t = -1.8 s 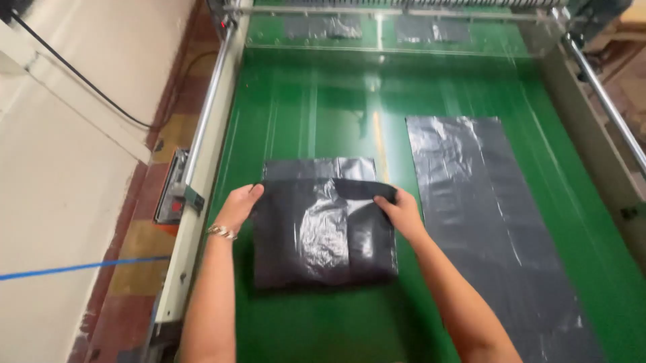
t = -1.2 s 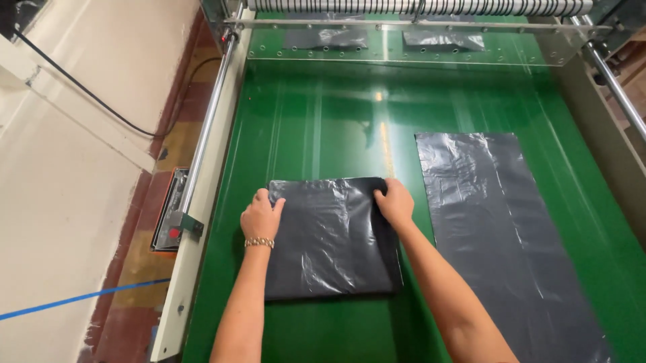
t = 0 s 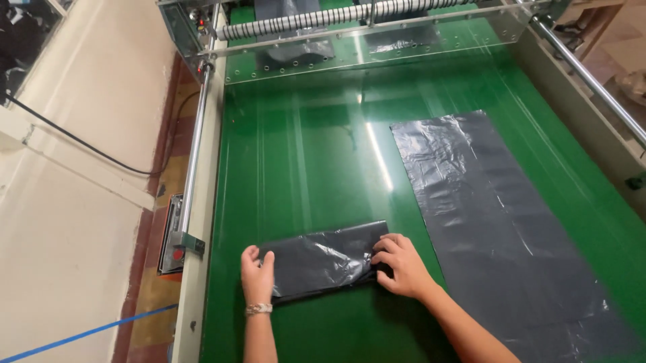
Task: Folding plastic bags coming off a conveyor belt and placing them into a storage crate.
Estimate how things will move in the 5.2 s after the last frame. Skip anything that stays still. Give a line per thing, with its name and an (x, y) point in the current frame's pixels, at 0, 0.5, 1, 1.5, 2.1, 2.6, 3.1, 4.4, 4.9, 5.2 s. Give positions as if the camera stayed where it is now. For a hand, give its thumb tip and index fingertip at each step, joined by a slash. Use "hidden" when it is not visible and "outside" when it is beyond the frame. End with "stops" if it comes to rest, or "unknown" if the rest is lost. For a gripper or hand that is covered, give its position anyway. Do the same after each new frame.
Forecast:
black plastic bag: (321, 260) (325, 262) (339, 281) (341, 279) (331, 283) stops
black plastic bag: (490, 232) (490, 232) (490, 232) (490, 232) (474, 225) (477, 220) (484, 225) (475, 222) (489, 213) (493, 211)
left hand: (269, 254)/(256, 247) (325, 281)/(302, 249) (321, 345)/(315, 345) (317, 282)/(313, 276) (490, 337)/(485, 309) (519, 312)/(517, 305) (527, 291)/(523, 289) outside/(548, 354) (544, 312)/(541, 311) (550, 305)/(553, 308)
right hand: (380, 271)/(373, 264) (327, 266)/(336, 231) (333, 345)/(322, 330) (368, 308)/(365, 303) (585, 297)/(607, 299) (590, 264)/(602, 268) (641, 272)/(612, 290) (605, 304)/(615, 294) (640, 261)/(615, 270) (613, 225)/(580, 243)

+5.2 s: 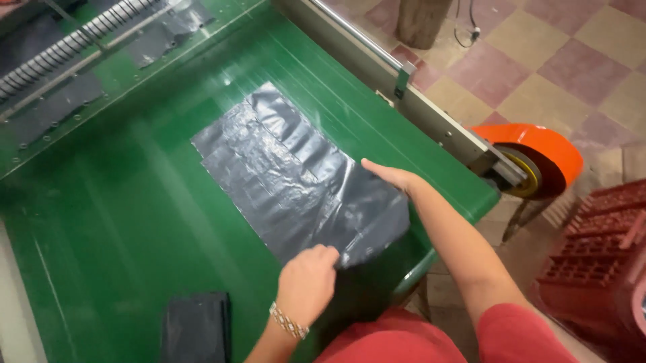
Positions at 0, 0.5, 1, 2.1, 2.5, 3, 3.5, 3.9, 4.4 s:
black plastic bag: (301, 182) (288, 190) (286, 188) (284, 191) (299, 233) (298, 213) (299, 211) (286, 228) (295, 233)
left hand: (325, 267)/(327, 270) (347, 278)/(345, 278) (333, 260)/(333, 262) (300, 287)/(300, 289) (278, 314)/(275, 311) (234, 198)/(228, 198) (242, 199)/(229, 196) (214, 239)/(248, 218) (288, 284)/(273, 266)
right hand: (362, 160)/(368, 176) (292, 131)/(299, 132) (282, 106)/(288, 100) (368, 195)/(365, 181) (403, 240)/(382, 230) (318, 162)/(327, 161) (298, 160)/(296, 145) (321, 195)/(315, 194) (349, 227)/(337, 217)

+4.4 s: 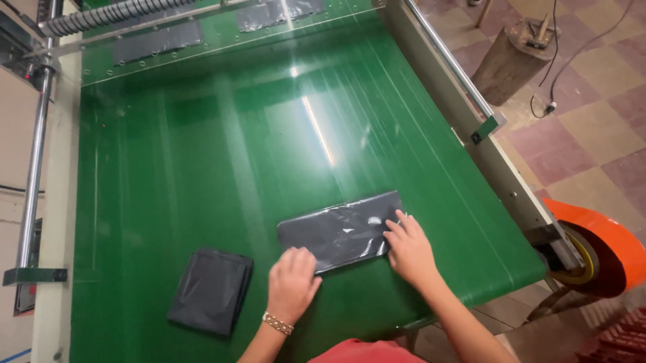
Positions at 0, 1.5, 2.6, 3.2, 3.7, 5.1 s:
black plastic bag: (211, 291) (232, 281) (332, 354) outside outside hidden
black plastic bag: (340, 233) (215, 283) outside outside outside hidden
left hand: (318, 278)/(312, 256) (187, 281)/(174, 282) (317, 346)/(306, 309) outside outside (254, 349)/(230, 323)
right hand: (394, 248)/(386, 233) (228, 291)/(235, 266) outside outside outside (251, 315)/(250, 301)

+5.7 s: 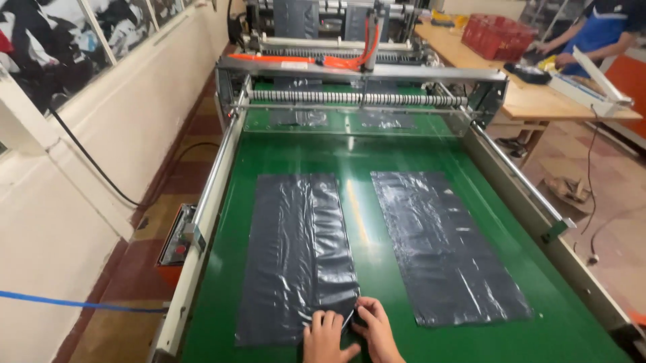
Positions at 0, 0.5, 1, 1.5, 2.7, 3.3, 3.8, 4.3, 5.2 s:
black plastic bag: (299, 256) (296, 256) (312, 275) (312, 266) (302, 278) (303, 280) (306, 280) (320, 291) (328, 293)
left hand: (356, 348)/(339, 321) (330, 325)/(326, 311) (262, 314)/(260, 312) (274, 225)/(268, 221) (242, 248)/(263, 260) (261, 269)/(249, 255) (296, 294)/(287, 264) (290, 333)/(285, 337) (308, 281)/(298, 287)
right hand: (361, 308)/(359, 302) (349, 317)/(339, 307) (370, 340)/(365, 331) (345, 225)/(347, 223) (351, 273)/(343, 273) (354, 290)/(347, 285) (309, 287)/(319, 254) (298, 327)/(288, 316) (341, 305)/(339, 303)

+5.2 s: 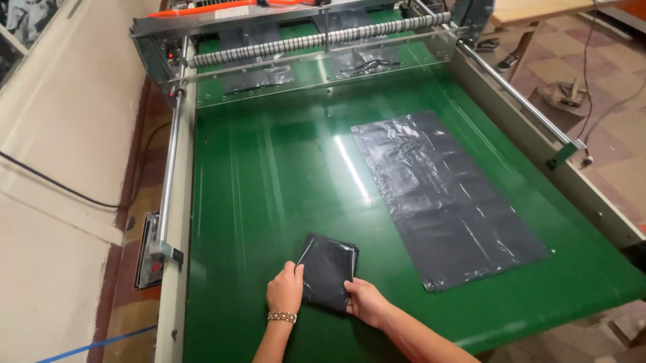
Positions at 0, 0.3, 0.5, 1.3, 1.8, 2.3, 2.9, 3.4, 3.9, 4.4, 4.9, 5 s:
black plastic bag: (327, 272) (324, 270) (314, 276) (316, 271) stops
black plastic bag: (442, 197) (442, 197) (442, 197) (441, 202) (440, 201) (438, 197) (455, 225) (430, 236) (429, 235) (442, 240) (444, 245) (449, 242)
left hand: (302, 267)/(293, 275) (300, 259)/(291, 269) (296, 264)/(281, 266) (475, 228)/(451, 198) (447, 232)/(427, 204) (482, 294)/(452, 253) (448, 301)/(438, 296) (380, 196)/(373, 195) (386, 197)/(376, 189) (375, 217)/(410, 221) (437, 283)/(426, 272) (431, 271)/(430, 275)
right hand: (343, 284)/(340, 283) (358, 273)/(351, 275) (465, 245)/(467, 236) (505, 243)/(535, 233) (511, 234)/(529, 237) (512, 225)/(519, 204) (561, 269)/(543, 255) (469, 188)/(471, 188) (440, 187)/(441, 174) (505, 220)/(500, 215) (507, 262)/(497, 246) (499, 265)/(477, 242)

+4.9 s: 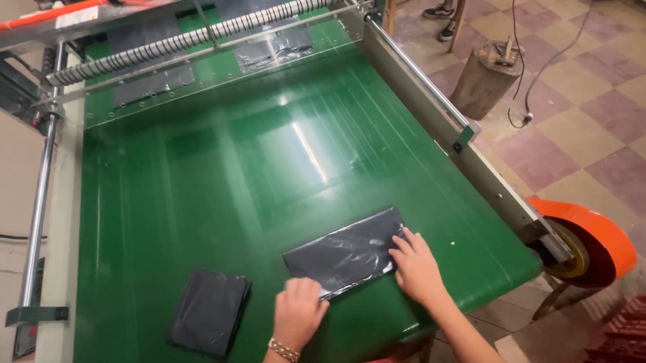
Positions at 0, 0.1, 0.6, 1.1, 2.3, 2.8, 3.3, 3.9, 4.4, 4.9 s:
black plastic bag: (210, 312) (210, 312) (210, 312) (210, 312) (214, 313) (225, 313) outside outside outside hidden
black plastic bag: (345, 254) (348, 252) (377, 254) (382, 255) (222, 298) (228, 303) outside outside outside hidden
left hand: (327, 304)/(316, 294) (320, 292)/(319, 297) (347, 229)/(357, 263) (363, 236)/(347, 233) (199, 295)/(180, 294) (206, 299)/(196, 293) unknown
right hand: (400, 267)/(390, 251) (387, 275)/(365, 254) (378, 289)/(369, 287) (396, 266)/(386, 262) (230, 312)/(238, 293) (230, 313)/(250, 270) outside outside outside outside

